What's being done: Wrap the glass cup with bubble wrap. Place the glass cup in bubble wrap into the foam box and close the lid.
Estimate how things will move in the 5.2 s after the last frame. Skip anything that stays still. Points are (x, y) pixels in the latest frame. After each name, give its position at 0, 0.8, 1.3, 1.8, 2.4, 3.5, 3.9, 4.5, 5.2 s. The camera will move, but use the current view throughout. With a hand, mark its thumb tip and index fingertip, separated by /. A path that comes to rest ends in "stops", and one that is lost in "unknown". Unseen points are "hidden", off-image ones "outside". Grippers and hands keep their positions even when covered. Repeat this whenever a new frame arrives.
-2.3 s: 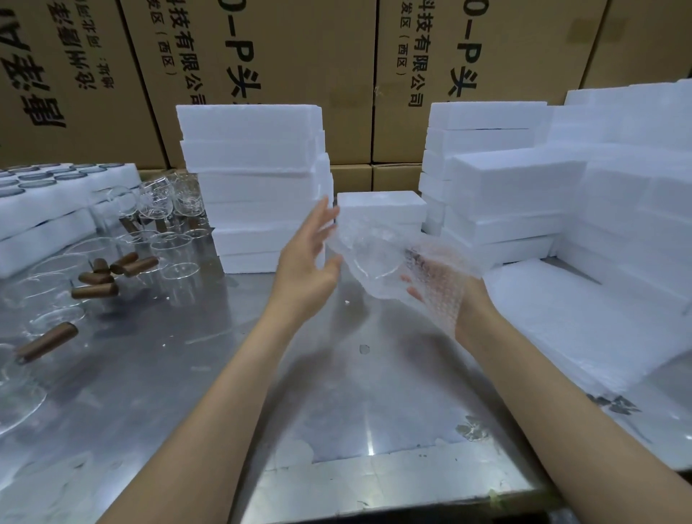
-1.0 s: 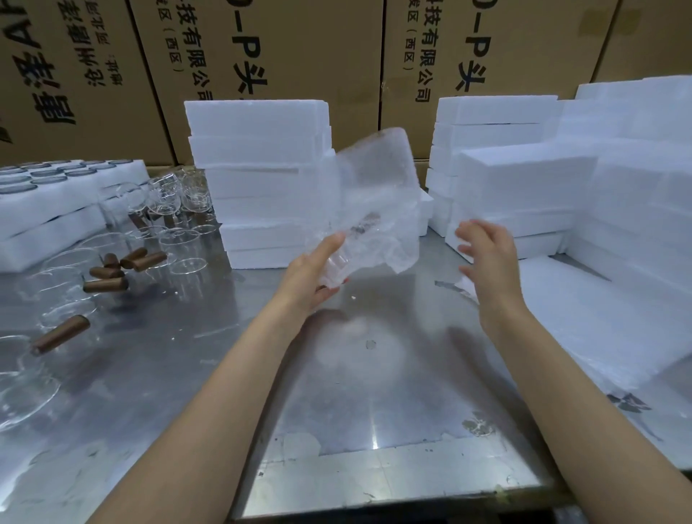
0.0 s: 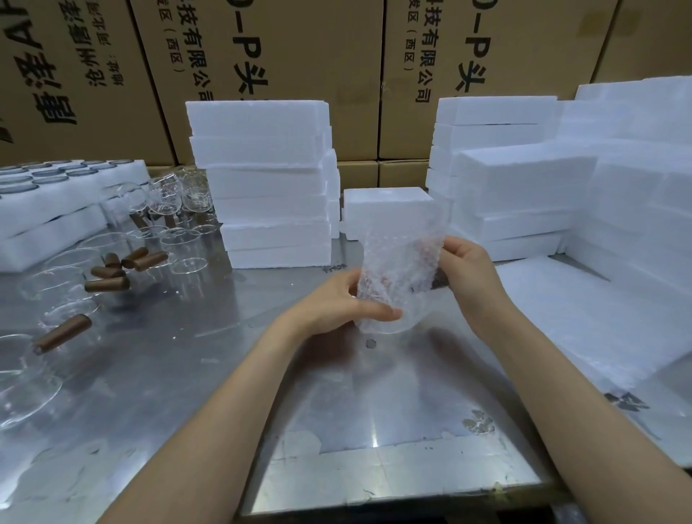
bubble wrap bag: (398, 272) (383, 272) (383, 273) (391, 280) (387, 291) (386, 295) (382, 301) (398, 308) (398, 308)
white foam box base: (355, 229) (355, 229) (355, 229) (355, 229) (355, 229) (355, 229) (355, 229) (355, 229) (386, 222)
left hand: (397, 313)/(397, 286) (396, 313)/(395, 268) (409, 310)/(388, 261) (377, 274)/(386, 265) (395, 301)/(391, 293) (411, 305)/(399, 291) (402, 297)/(389, 299) (354, 245)/(351, 237) (372, 230)/(355, 225)
right hand: (418, 246)/(404, 245) (381, 273)/(378, 270) (388, 267)/(383, 260) (398, 270)/(413, 289) (395, 256)/(392, 285) (397, 254)/(396, 287) (391, 254)/(386, 292) (429, 229)/(423, 232) (426, 217)/(421, 220)

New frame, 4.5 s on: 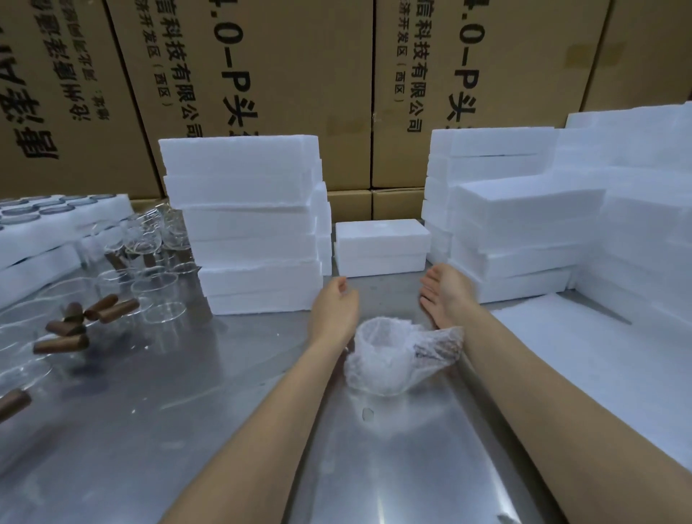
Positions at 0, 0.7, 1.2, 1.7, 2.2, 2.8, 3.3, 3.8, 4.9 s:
glass cup with wooden handle: (386, 357) (386, 357) (386, 357) (386, 357) (386, 357) (386, 357) (386, 357) (386, 357) (389, 380)
bubble wrap bag: (396, 355) (396, 355) (396, 355) (396, 355) (396, 355) (396, 355) (396, 355) (396, 355) (384, 386)
white foam box base: (382, 264) (382, 264) (383, 270) (389, 298) (392, 331) (396, 364) (392, 354) (403, 350) (368, 342)
white foam box lid: (382, 237) (382, 239) (384, 241) (390, 260) (391, 286) (397, 312) (430, 293) (516, 257) (497, 321)
left hand: (347, 287)/(344, 276) (367, 268)/(348, 262) (364, 277)/(348, 263) (357, 309)/(343, 285) (337, 335)/(330, 311) (327, 343)/(321, 332) (335, 341)/(329, 339) (341, 331)/(341, 337) (354, 319)/(327, 287)
right hand: (428, 268)/(422, 270) (424, 253)/(419, 255) (429, 254)/(424, 257) (443, 279)/(437, 277) (472, 310)/(456, 309) (484, 280)/(471, 339) (509, 275)/(503, 310) (604, 274)/(576, 302) (369, 387)/(379, 341)

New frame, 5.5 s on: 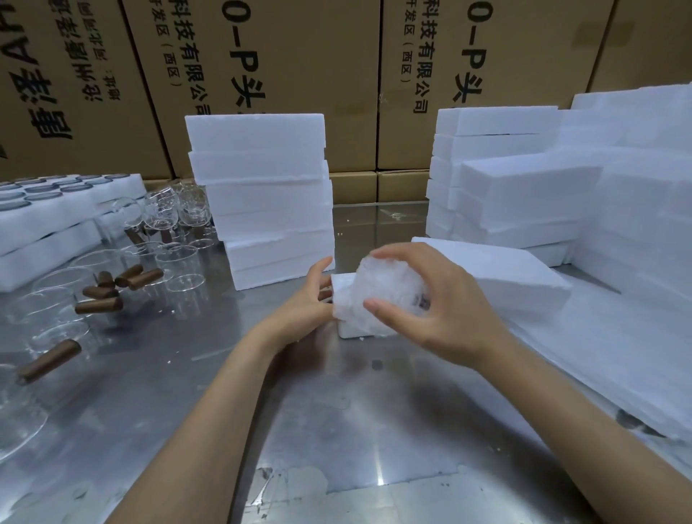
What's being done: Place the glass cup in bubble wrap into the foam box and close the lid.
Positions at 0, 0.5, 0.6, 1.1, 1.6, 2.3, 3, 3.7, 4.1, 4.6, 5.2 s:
glass cup with wooden handle: (389, 294) (369, 274) (369, 282) (364, 285) (372, 280) (372, 280) hidden hidden hidden hidden hidden
bubble wrap bag: (385, 294) (369, 272) (369, 280) (361, 283) (374, 278) (374, 278) hidden hidden hidden hidden hidden
white foam box base: (362, 316) (382, 320) (385, 321) (389, 319) (402, 312) (398, 315) (390, 321) (399, 318) (404, 318) (404, 314) (398, 285)
white foam box lid: (497, 273) (497, 273) (497, 273) (497, 273) (488, 272) (422, 232) (409, 273) (410, 273) (404, 274) (406, 267) (394, 244)
left hand: (356, 311)/(335, 257) (362, 312)/(337, 259) (364, 312)/(337, 259) (365, 310)/(343, 259) (364, 310)/(341, 259) (365, 299)/(347, 260) (347, 255)/(356, 245) (352, 255)/(354, 249) (334, 243)/(350, 269) (366, 242)/(359, 264) (355, 246)/(357, 248)
right hand: (368, 298)/(372, 253) (358, 282)/(355, 241) (358, 290)/(352, 251) (357, 280)/(347, 260) (440, 257)/(456, 231) (402, 266)/(395, 213) (384, 301)/(364, 255) (380, 288)/(359, 256) (466, 242)/(462, 235) (462, 254)/(460, 271) (429, 234)/(441, 259)

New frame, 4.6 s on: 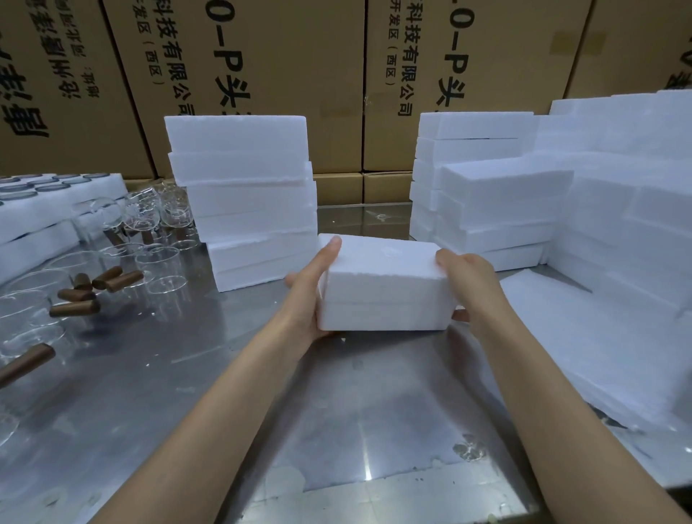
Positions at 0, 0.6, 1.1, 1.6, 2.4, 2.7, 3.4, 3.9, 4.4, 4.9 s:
white foam box base: (385, 314) (378, 286) (468, 150) (451, 164) (536, 119) (530, 131) (525, 143) (519, 154) stops
white foam box lid: (386, 268) (374, 245) (470, 103) (458, 117) (550, 79) (541, 92) (535, 106) (524, 122) stops
left hand: (346, 243)/(341, 265) (335, 247)/(339, 249) (467, 131)/(412, 118) (443, 138)/(387, 129) (478, 177)/(492, 142) (472, 180)/(483, 148) (478, 201)/(480, 167) (490, 179)/(451, 163) (488, 207)/(462, 200) (488, 229)/(452, 190)
right hand: (440, 256)/(439, 271) (407, 236)/(421, 260) (506, 95)/(500, 130) (483, 112)/(477, 146) (587, 77)/(575, 110) (574, 86)/(568, 120) (560, 96)/(568, 127) (582, 84)/(567, 129) (593, 101)/(566, 149) (606, 100)/(597, 148)

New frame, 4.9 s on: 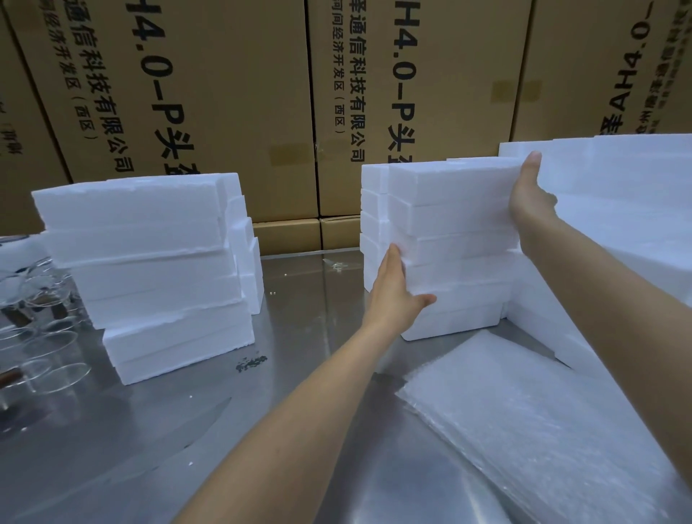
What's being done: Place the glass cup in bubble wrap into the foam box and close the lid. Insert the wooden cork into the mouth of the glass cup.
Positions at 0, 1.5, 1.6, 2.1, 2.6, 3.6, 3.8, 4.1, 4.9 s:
white foam box with lid: (132, 220) (164, 212) (216, 235) (297, 355) (275, 371) stops
glass cup with wooden handle: hidden outside outside outside outside (116, 439) (218, 408) (216, 423) (235, 406)
left hand: (436, 290)/(397, 246) (136, 244)/(100, 200) (197, 276)/(146, 225) (288, 394)/(263, 354) (204, 459)/(193, 392) (194, 378)/(206, 386) (285, 357)/(306, 337) (275, 382)/(286, 304) (301, 393)/(275, 356)
right hand: (540, 155)/(540, 199) (263, 241)/(279, 206) (308, 258)/(325, 222) (366, 375)/(376, 337) (348, 377)/(381, 334) (353, 360)/(384, 322) (301, 364)/(302, 365) (281, 371)/(270, 388) (310, 370)/(299, 387)

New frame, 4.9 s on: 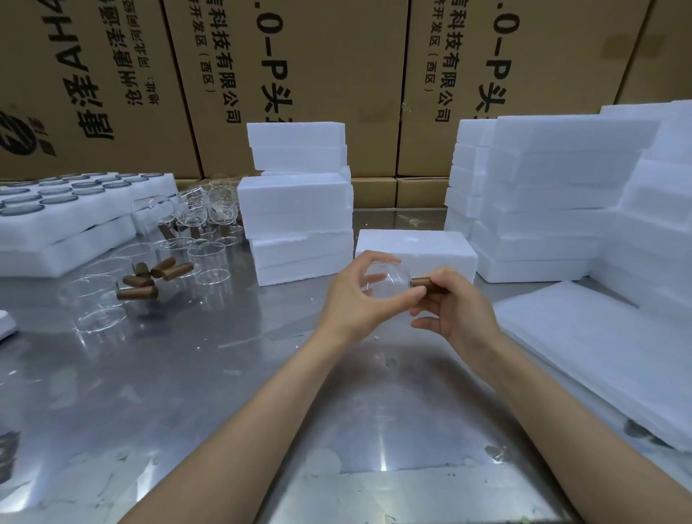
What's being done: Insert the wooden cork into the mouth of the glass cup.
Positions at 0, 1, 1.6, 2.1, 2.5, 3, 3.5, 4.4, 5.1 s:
glass cup with wooden handle: (385, 283) (402, 278) (379, 293) (385, 285) (391, 272) (382, 278) (412, 263) (378, 278) (386, 282)
left hand: (426, 287)/(403, 260) (411, 304)/(413, 251) (408, 273)/(389, 265) (380, 236)/(400, 262) (414, 252)/(398, 220) (413, 263)/(396, 251) (396, 252)/(404, 237) (398, 245)/(381, 244) (412, 293)/(397, 268)
right hand: (425, 277)/(419, 286) (438, 272)/(427, 278) (416, 277)/(417, 285) (415, 274)/(414, 281) (426, 260)/(414, 286) (417, 267)/(407, 295) (437, 263)/(425, 286) (413, 269)/(403, 288) (410, 284)/(410, 303)

